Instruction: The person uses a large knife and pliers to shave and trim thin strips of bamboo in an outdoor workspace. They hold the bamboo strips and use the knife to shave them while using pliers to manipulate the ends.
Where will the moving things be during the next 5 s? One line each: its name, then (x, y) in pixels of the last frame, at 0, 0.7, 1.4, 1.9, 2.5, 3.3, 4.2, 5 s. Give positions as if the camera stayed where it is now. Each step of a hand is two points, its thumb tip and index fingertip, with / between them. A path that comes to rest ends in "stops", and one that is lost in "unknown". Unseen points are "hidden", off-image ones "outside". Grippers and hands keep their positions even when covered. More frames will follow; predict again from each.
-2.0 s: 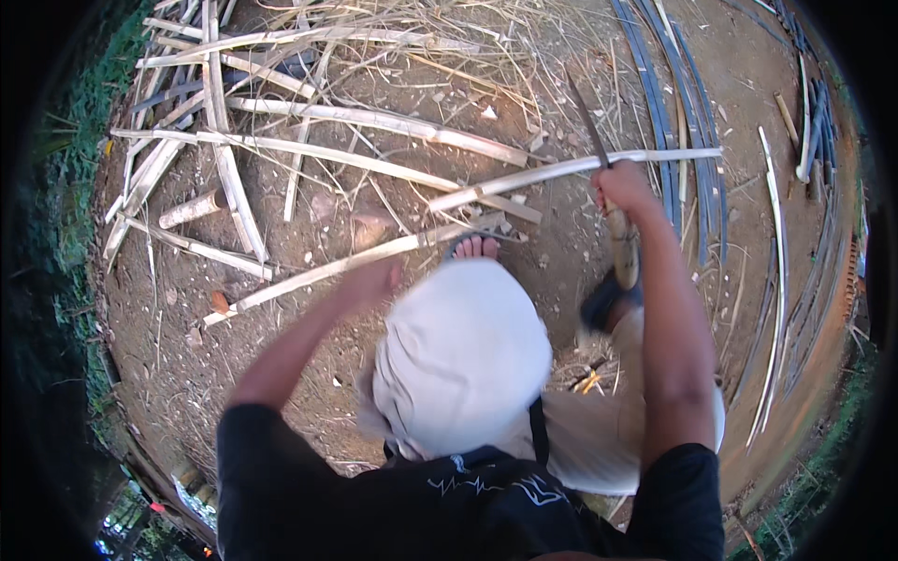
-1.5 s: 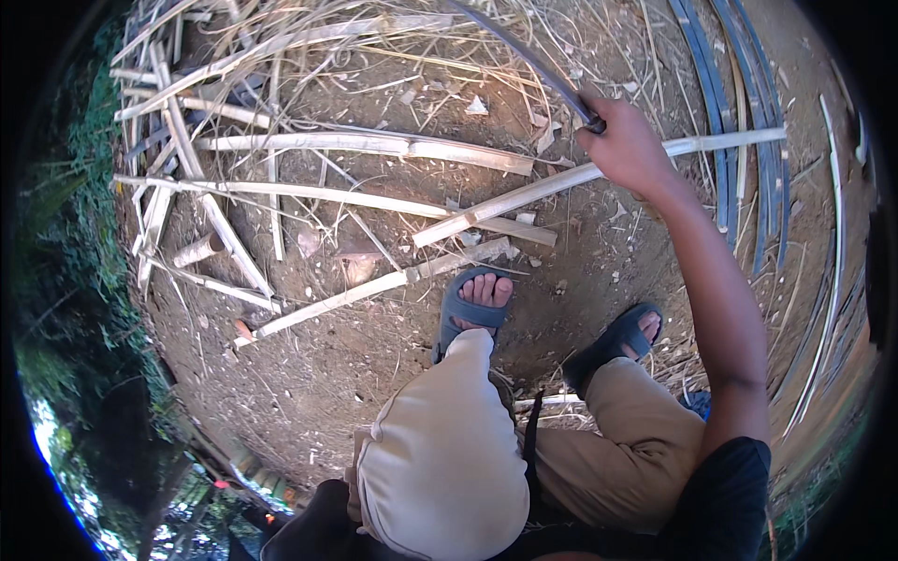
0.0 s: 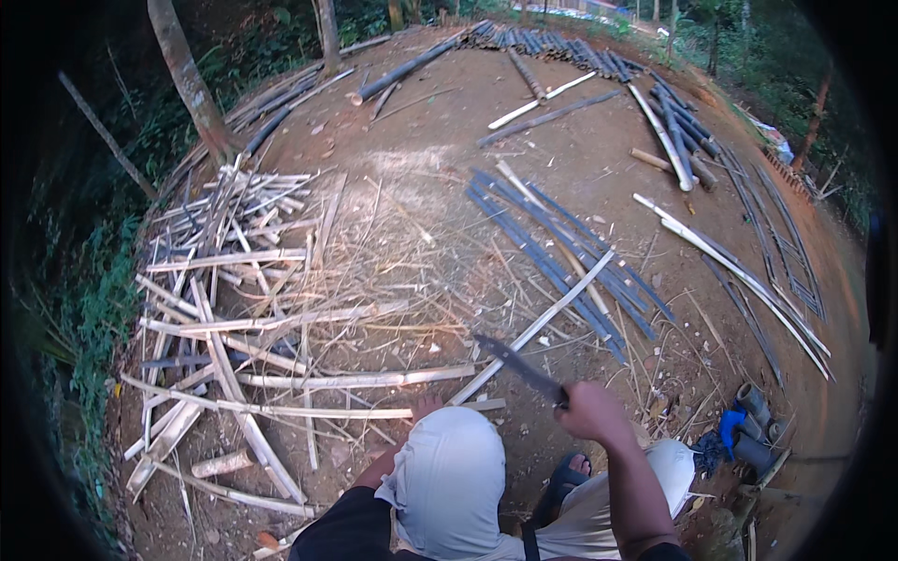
large knife with holes in the blade: (540, 383) (512, 343) (518, 268) (514, 282) (497, 335) (389, 381) (449, 361) (466, 349)
bamboo strip with one dark side: (540, 324) (466, 309) (479, 206) (473, 252) (307, 325) (354, 342) (362, 342) (364, 334)
left hand: (452, 396)/(438, 389) (342, 390)/(325, 380) (446, 384)/(481, 416) (351, 261)/(398, 274) (183, 247)/(217, 266) (170, 375)/(249, 349) (175, 390)/(247, 362) (180, 371)/(243, 351)
right hand: (566, 414)/(571, 405) (502, 362)/(511, 380) (471, 326)/(484, 295) (482, 368)/(496, 334) (510, 352)/(524, 349) (415, 431)/(423, 384) (473, 390)/(469, 359) (479, 381)/(478, 347)

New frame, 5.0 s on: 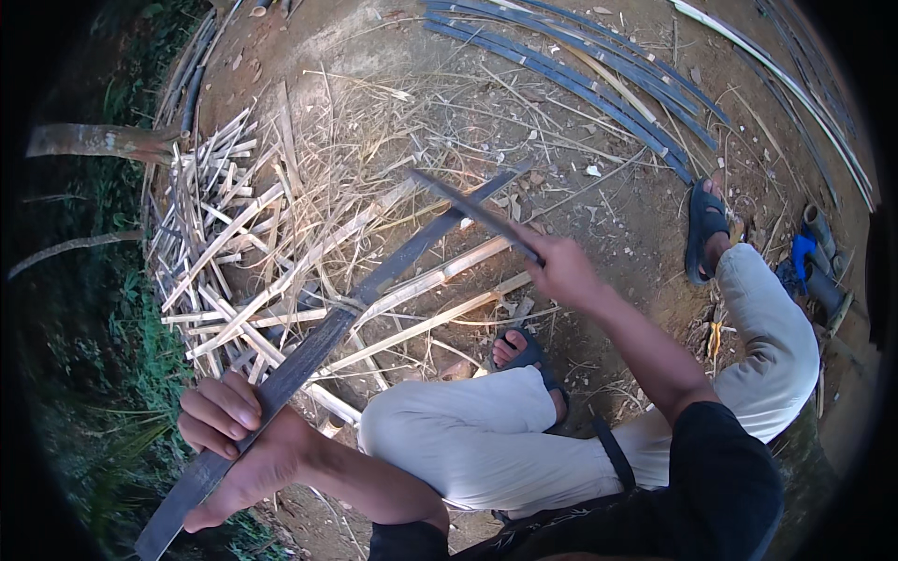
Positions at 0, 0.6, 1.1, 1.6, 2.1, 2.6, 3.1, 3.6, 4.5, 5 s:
large knife with holes in the blade: (498, 229) (427, 309) (472, 275) (507, 221) (566, 174) (548, 201) (355, 376) (395, 356) (398, 337) (534, 211)
bamboo strip with one dark side: (344, 317) (340, 345) (358, 350) (359, 332) (348, 315) (310, 331) (250, 392) (274, 415) (291, 371) (315, 344)
left hand: (191, 536)/(222, 450) (213, 549)/(247, 471) outside/(265, 493) (201, 552)/(240, 490) (190, 518)/(225, 455) (194, 517)/(201, 427) (187, 486)/(216, 424) (208, 524)/(241, 451) (194, 515)/(225, 447) (202, 533)/(224, 459)
right hand: (528, 264)/(512, 221) (508, 362)/(478, 289) (540, 319)/(508, 263) (555, 245)/(529, 212) (583, 206)/(576, 192) (568, 231)/(573, 224) (459, 383)/(426, 332) (488, 355)/(455, 302) (491, 344)/(456, 306) (558, 232)/(551, 210)

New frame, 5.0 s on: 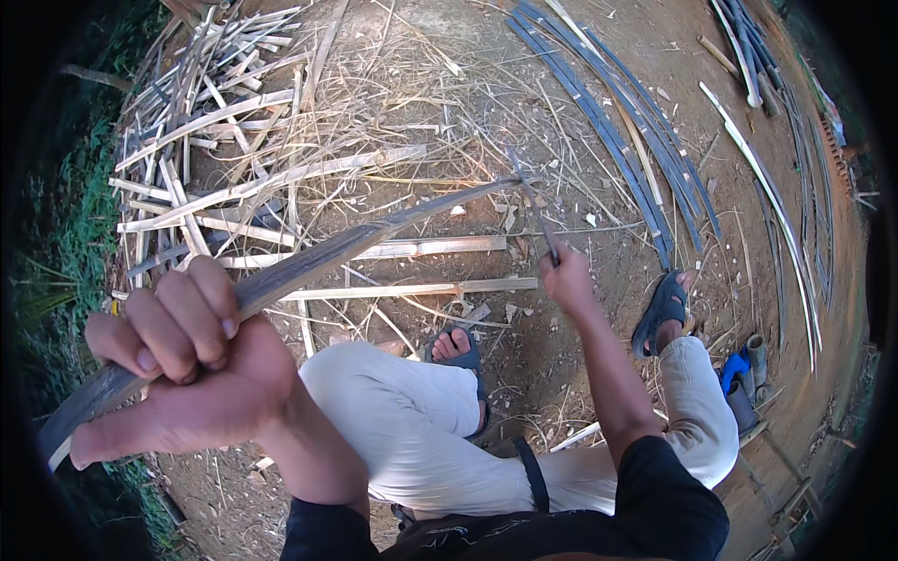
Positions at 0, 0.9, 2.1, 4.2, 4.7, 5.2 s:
large knife with holes in the blade: (543, 227) (561, 326) (561, 326) (580, 301) (646, 235) (764, 186)
bamboo strip with one dark side: (320, 257) (277, 266) (349, 74) (601, 244) (603, 275) (654, 280)
left hand: (92, 471)/(143, 371) (108, 259)/(172, 239) (212, 138)/(298, 122) (570, 296)/(572, 338) (579, 299)/(581, 356) (578, 338)/(568, 393)
right hand: (546, 257)/(547, 234) (701, 270)/(720, 238) (497, 260)/(506, 245) (647, 339)/(669, 318) (688, 268)/(704, 261) (740, 239)/(749, 238)

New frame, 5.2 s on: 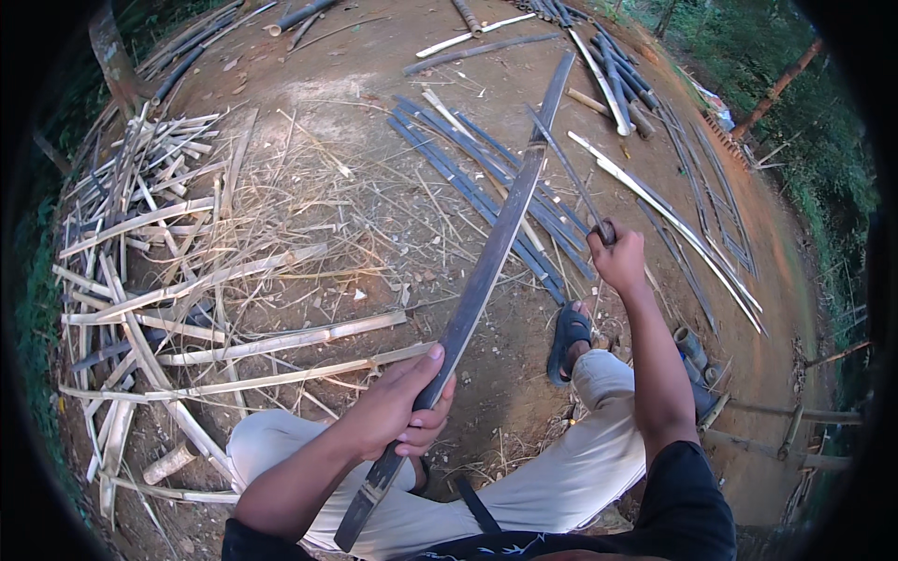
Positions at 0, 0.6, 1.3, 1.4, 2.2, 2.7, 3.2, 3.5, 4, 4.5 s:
large knife with holes in the blade: (581, 191) (580, 212) (564, 187) (516, 210) (554, 155) (399, 348) (481, 203) (507, 190) (545, 183) (396, 349)
bamboo strip with one dark side: (480, 288) (503, 275) (440, 350) (419, 356) (409, 379) (386, 319) (398, 344) (393, 354) (414, 368) (382, 330)
left hand: (434, 345)/(445, 393) (438, 370)/(445, 414) (372, 522)/(379, 553) (369, 533)/outside (363, 538)/(374, 553) (380, 447)/(373, 439) (376, 488)/(365, 474) (360, 520)/(348, 506) (358, 555)/(347, 538) (381, 461)/(371, 458)
right hand: (586, 243)/(596, 240) (597, 251)/(606, 245) (580, 245)/(589, 239) (562, 248)/(571, 241) (557, 200)/(566, 206) (471, 325)/(480, 305) (523, 248)/(531, 236) (540, 229)/(549, 222) (559, 218)/(566, 218) (469, 346)/(470, 321)

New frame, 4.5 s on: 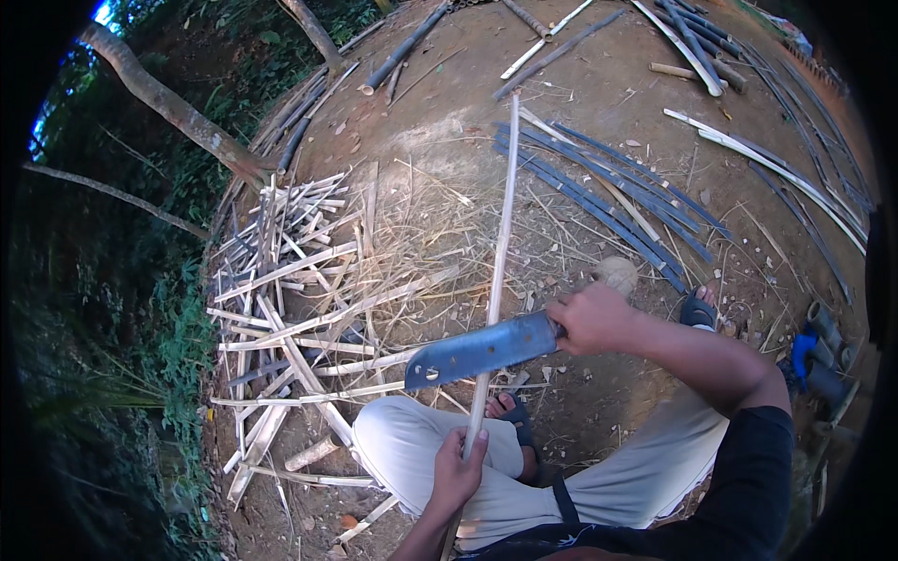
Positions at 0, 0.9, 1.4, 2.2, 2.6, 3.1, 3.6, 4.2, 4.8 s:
large knife with holes in the blade: (508, 342) (522, 322) (553, 245) (564, 242) (577, 217) (634, 168) (542, 199) (490, 220) (478, 298)
bamboo strip with one dark side: (491, 325) (489, 334) (498, 329) (493, 351) (504, 358) (447, 313) (440, 203) (440, 194) (385, 297)
left hand: (481, 435)/(476, 435) (469, 449)/(454, 448) (470, 451)/(461, 456) (435, 506)/(441, 503) (436, 513)/(444, 518) (424, 474)/(432, 476) (488, 336)/(499, 334) (471, 360)/(483, 344) (194, 204)/(250, 174)
right hand: (564, 334)/(565, 312) (579, 307)/(582, 290) (602, 275)/(608, 258) (617, 251)/(621, 241) (621, 236)/(628, 227) (624, 200)/(635, 213) (499, 285)/(524, 277) (497, 325)/(515, 296) (522, 378)/(534, 350)

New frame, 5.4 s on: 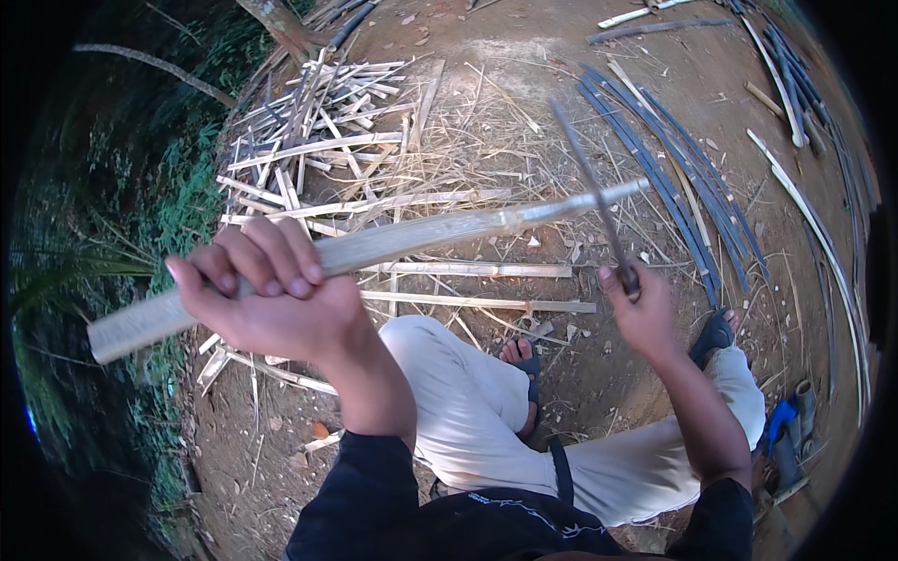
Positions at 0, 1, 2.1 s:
large knife with holes in the blade: (606, 224) (527, 292) (497, 321)
bamboo strip with one dark side: (393, 241) (476, 294) (476, 289)
left hand: (171, 260)/(233, 285) (318, 334)/(376, 355) (327, 334)/(384, 351)
right hand: (597, 275)/(614, 290) (543, 357)/(561, 344) (550, 351)/(563, 341)

